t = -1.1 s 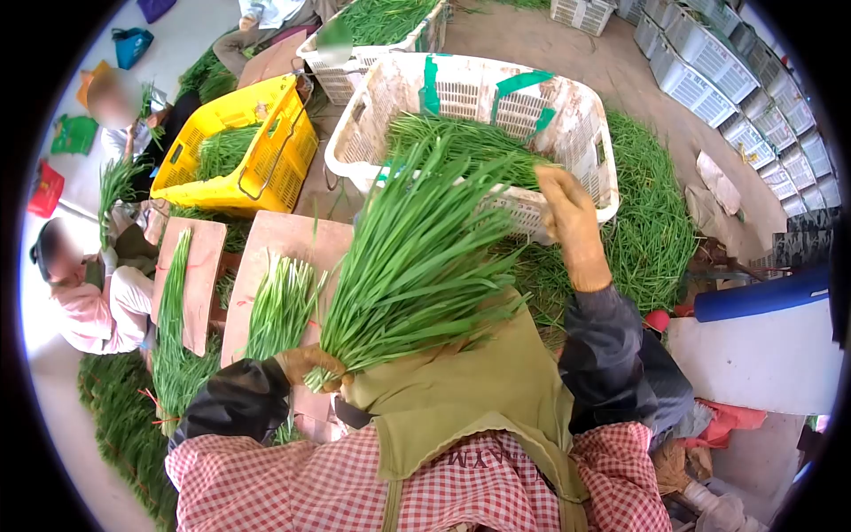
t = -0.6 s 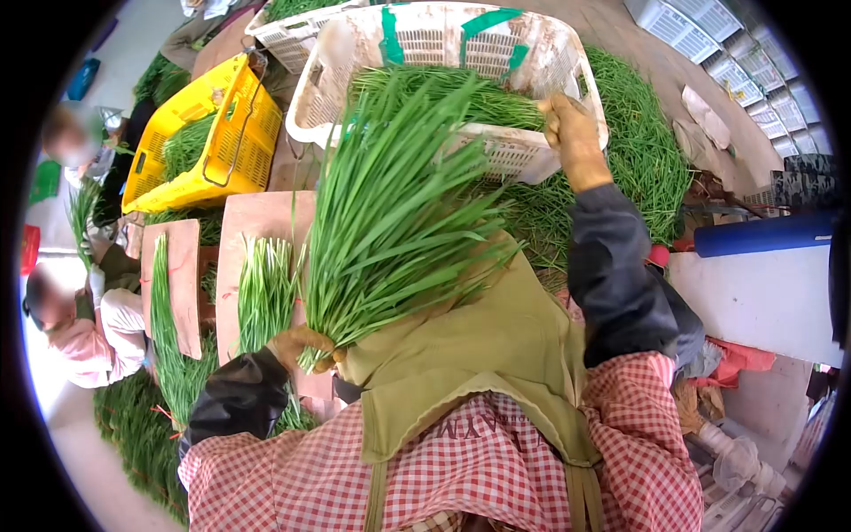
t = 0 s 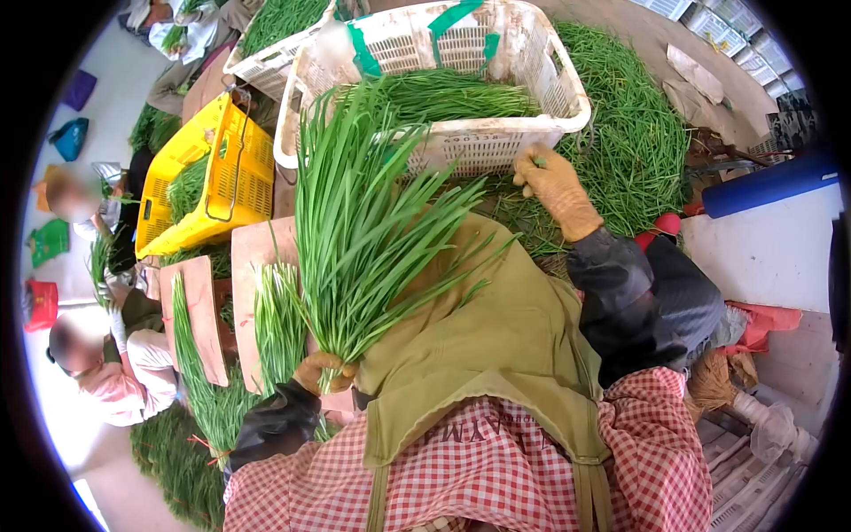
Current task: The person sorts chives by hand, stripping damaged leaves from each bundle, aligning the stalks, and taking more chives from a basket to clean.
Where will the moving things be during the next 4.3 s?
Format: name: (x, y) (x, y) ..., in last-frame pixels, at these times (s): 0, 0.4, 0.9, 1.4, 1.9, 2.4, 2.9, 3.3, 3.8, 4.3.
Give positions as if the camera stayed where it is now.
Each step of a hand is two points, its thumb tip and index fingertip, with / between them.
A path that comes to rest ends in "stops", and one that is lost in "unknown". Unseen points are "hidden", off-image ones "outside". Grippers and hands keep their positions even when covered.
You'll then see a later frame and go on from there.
bunch of long green chives: (366, 237) (360, 235) (372, 243) (372, 240) (369, 238) (371, 239) (372, 237) (382, 244) (389, 243) (390, 194)
left hand: (333, 362)/(360, 347) (337, 360)/(359, 353) (342, 362)/(357, 366) (343, 362)/(358, 363) (335, 358)/(354, 364) (339, 359)/(355, 361) (360, 372)/(365, 368) (366, 371)/(369, 361) (364, 367)/(369, 359) (321, 286)/(319, 255)
right hand: (515, 156)/(511, 163) (439, 195)/(448, 202) (498, 228)/(501, 229) (524, 205)/(526, 211) (457, 241)/(455, 220) (503, 209)/(504, 203) (493, 147)/(483, 142) (367, 156)/(368, 144) (472, 150)/(471, 166) (583, 134)/(590, 124)

